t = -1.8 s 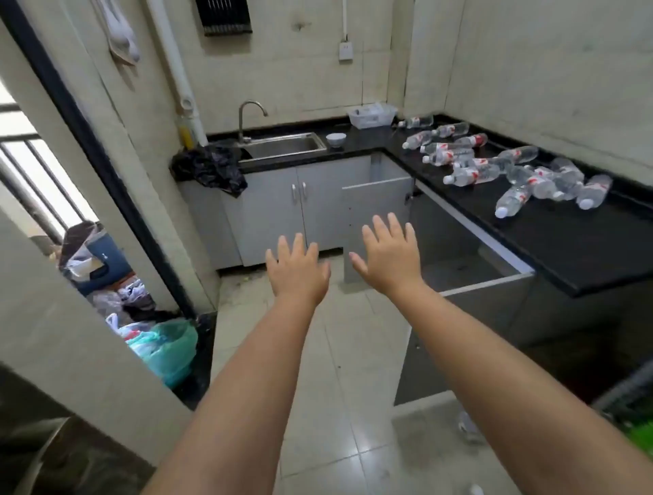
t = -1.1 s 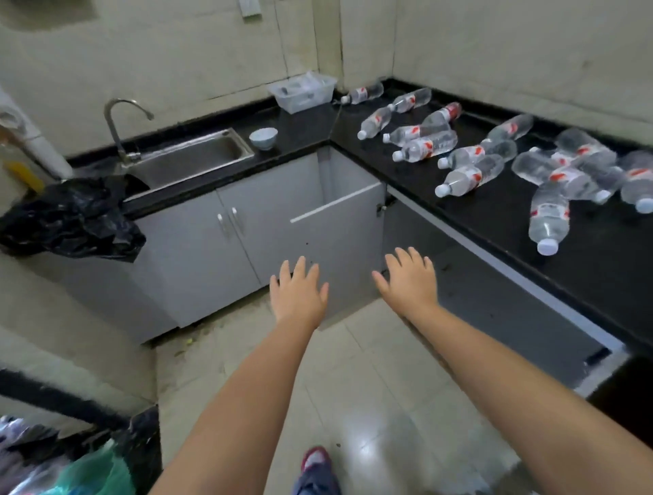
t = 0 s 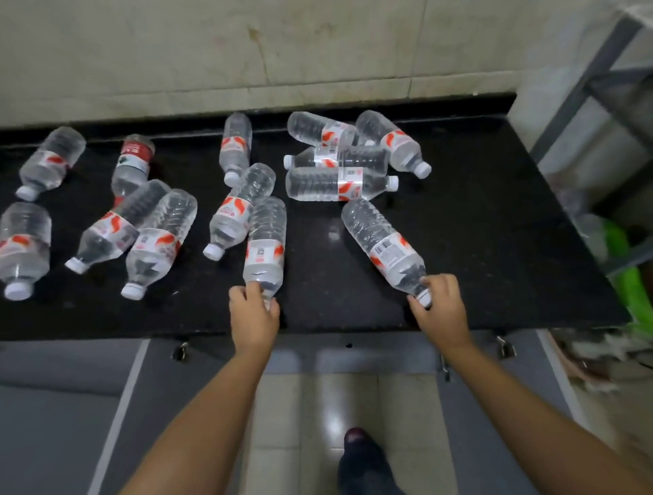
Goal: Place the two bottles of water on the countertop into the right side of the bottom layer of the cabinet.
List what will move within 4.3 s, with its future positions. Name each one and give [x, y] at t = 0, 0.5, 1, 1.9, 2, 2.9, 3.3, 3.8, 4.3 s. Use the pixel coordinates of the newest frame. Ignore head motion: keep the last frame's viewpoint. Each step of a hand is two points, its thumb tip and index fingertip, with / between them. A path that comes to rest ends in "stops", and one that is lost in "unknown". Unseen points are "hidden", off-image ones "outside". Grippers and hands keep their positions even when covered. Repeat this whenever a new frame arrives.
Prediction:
clear water bottle with white cap: [265, 248] [259, 379] outside [357, 355] [359, 354] [362, 360] [363, 362] [384, 341] [407, 328]
clear water bottle with white cap: [386, 250] [405, 413] outside [386, 357] [386, 356] [420, 331] stops
left hand: [269, 304]/[256, 295] [248, 411]/[248, 388] outside/[343, 470] [357, 345]/[357, 327] [357, 343]/[358, 323] [363, 340]/[359, 321] [367, 345]/[364, 323] [388, 327]/[385, 319] [416, 316]/[415, 303]
right hand: [414, 311]/[423, 294] [441, 449]/[441, 420] outside/[434, 464] [389, 346]/[386, 336] [388, 344]/[386, 335] [422, 321]/[423, 312] [426, 315]/[425, 305] stops

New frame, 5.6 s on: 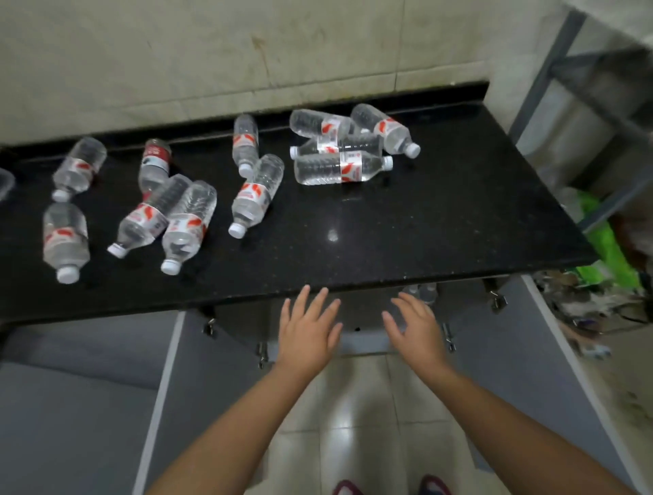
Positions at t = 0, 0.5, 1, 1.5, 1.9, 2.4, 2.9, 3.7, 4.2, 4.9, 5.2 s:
clear water bottle with white cap: [255, 194] [255, 194] [259, 188] [253, 209] [273, 381] [337, 401] [337, 353] [348, 333] stops
clear water bottle with white cap: [341, 168] [341, 168] [340, 171] [328, 193] [374, 359] [411, 391] [384, 350] [369, 329] [372, 332] [376, 327] [384, 309]
left hand: [339, 320]/[335, 293] [257, 228]/[239, 203] [252, 223]/[232, 192] [240, 229]/[234, 218] [272, 333]/[259, 331] [339, 383]/[333, 380] [337, 338]/[333, 339] [348, 316]/[342, 308] [352, 316]/[343, 300] [355, 313]/[349, 297] [354, 312]/[348, 296]
right hand: [386, 316]/[392, 302] [385, 182]/[395, 174] [376, 173]/[377, 163] [350, 206]/[353, 193] [379, 326]/[376, 303] [415, 388]/[404, 370] [388, 344]/[385, 336] [366, 319]/[364, 307] [376, 319]/[367, 312] [377, 311]/[376, 305] [385, 298]/[382, 288]

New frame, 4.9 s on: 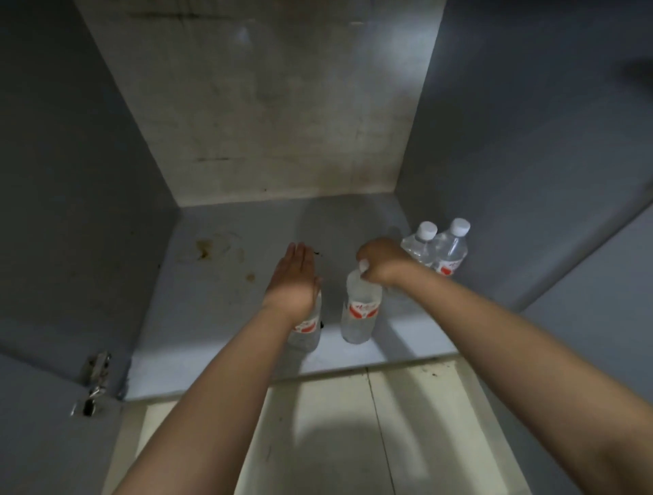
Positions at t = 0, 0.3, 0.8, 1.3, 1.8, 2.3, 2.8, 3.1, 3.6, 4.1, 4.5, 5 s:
clear water bottle with white cap: [306, 322] [306, 322] [305, 321] [306, 320] [331, 291] [359, 272] [355, 253] stops
clear water bottle with white cap: [361, 305] [375, 272] [381, 267] [380, 265] [384, 265] [384, 265] [385, 256] stops
left hand: [317, 272]/[305, 241] [316, 271]/[302, 241] [312, 270]/[298, 243] [307, 297]/[310, 255] [328, 250]/[330, 222] [359, 238]/[356, 221] [362, 249]/[361, 224] [315, 324]/[303, 294] unknown
right hand: [364, 268]/[360, 260] [379, 244]/[371, 229] [384, 234]/[381, 222] [384, 238]/[382, 213] [387, 237]/[381, 224] [385, 235]/[378, 210] [385, 242]/[386, 215] [386, 325]/[384, 296] unknown

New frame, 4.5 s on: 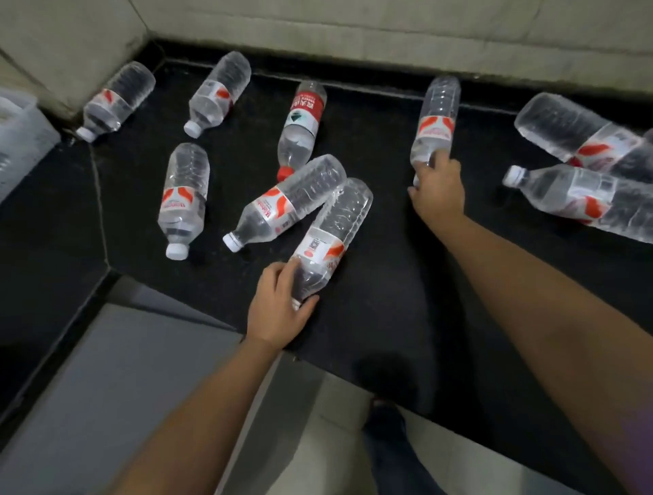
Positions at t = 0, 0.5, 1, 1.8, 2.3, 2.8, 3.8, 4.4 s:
clear water bottle with white cap: [329, 241] [321, 273] outside [422, 441] [409, 378] [407, 375] [427, 363] [444, 352]
clear water bottle with white cap: [435, 128] [445, 202] outside [473, 460] [454, 401] [453, 385] [461, 363] [462, 364]
left hand: [310, 303]/[293, 268] [301, 338]/[287, 321] outside [420, 445]/[422, 429] [412, 375]/[416, 360] [417, 365]/[418, 344] [447, 361]/[452, 346] [455, 344]/[461, 327]
right hand: [417, 186]/[424, 162] [461, 266]/[456, 255] outside [477, 463]/[474, 446] [455, 385]/[459, 380] [459, 376]/[463, 365] [464, 357]/[470, 336] [472, 364]/[473, 340]

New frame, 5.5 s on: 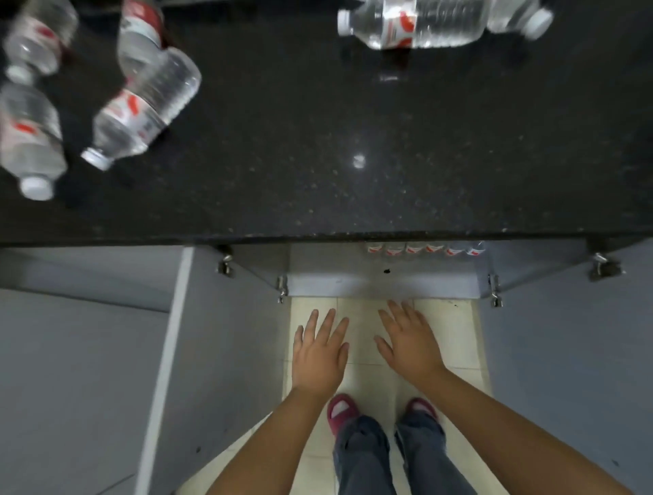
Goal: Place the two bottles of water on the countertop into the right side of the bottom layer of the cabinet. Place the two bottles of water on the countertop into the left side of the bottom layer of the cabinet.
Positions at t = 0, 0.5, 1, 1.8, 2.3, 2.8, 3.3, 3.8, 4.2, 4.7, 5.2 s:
clear water bottle with white cap: [413, 22] [413, 22] [413, 22] [410, 50] [263, 352] [302, 389] [324, 291] [321, 276] stops
clear water bottle with white cap: [518, 14] [518, 14] [518, 14] [529, 4] [492, 289] [370, 375] [354, 293] [350, 283] [348, 270] [348, 258] [348, 262]
left hand: [348, 352]/[344, 322] [286, 227]/[283, 187] [367, 33]/outside [368, 96]/[360, 82] [248, 340]/[246, 293] [300, 377]/[296, 360] [324, 284]/[317, 279] [318, 262]/[307, 245] [317, 263]/[310, 244] [316, 269]/[312, 245] [321, 260]/[306, 256]
right hand: [375, 330]/[381, 302] [378, 217]/[393, 181] [520, 34]/outside [531, 84]/[550, 63] [553, 288]/[573, 254] [377, 358]/[380, 341] [354, 281]/[361, 277] [351, 272]/[352, 262] [350, 252]/[351, 245] [351, 239]/[351, 230] [346, 244]/[346, 227]

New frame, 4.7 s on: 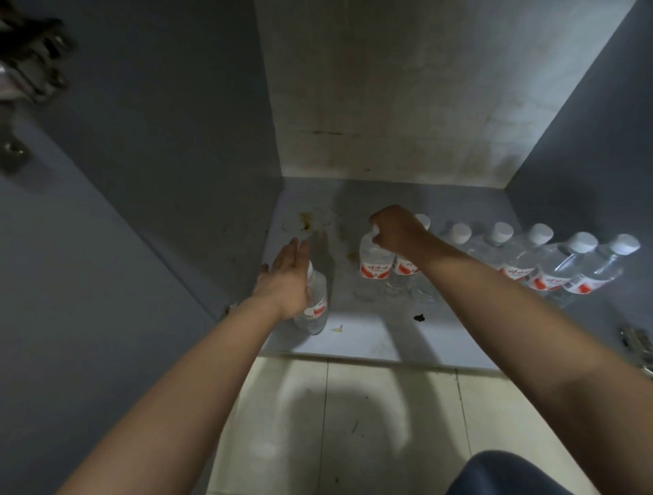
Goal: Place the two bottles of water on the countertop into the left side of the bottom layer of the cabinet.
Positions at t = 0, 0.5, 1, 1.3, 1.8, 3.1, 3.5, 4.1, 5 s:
clear water bottle with white cap: [312, 301] [314, 297] [330, 278] [346, 263] [345, 257] [345, 257] hidden hidden hidden
clear water bottle with white cap: [374, 262] [378, 264] [383, 258] [384, 254] [382, 242] [382, 242] hidden hidden hidden
left hand: [305, 284]/[303, 238] [319, 266]/[289, 258] [334, 249]/[333, 229] [349, 237]/[352, 214] [343, 244]/[353, 219] unknown
right hand: [376, 235]/[375, 223] [368, 242]/[369, 215] [377, 236]/[373, 213] [379, 234]/[375, 211] [372, 245]/[380, 207] unknown

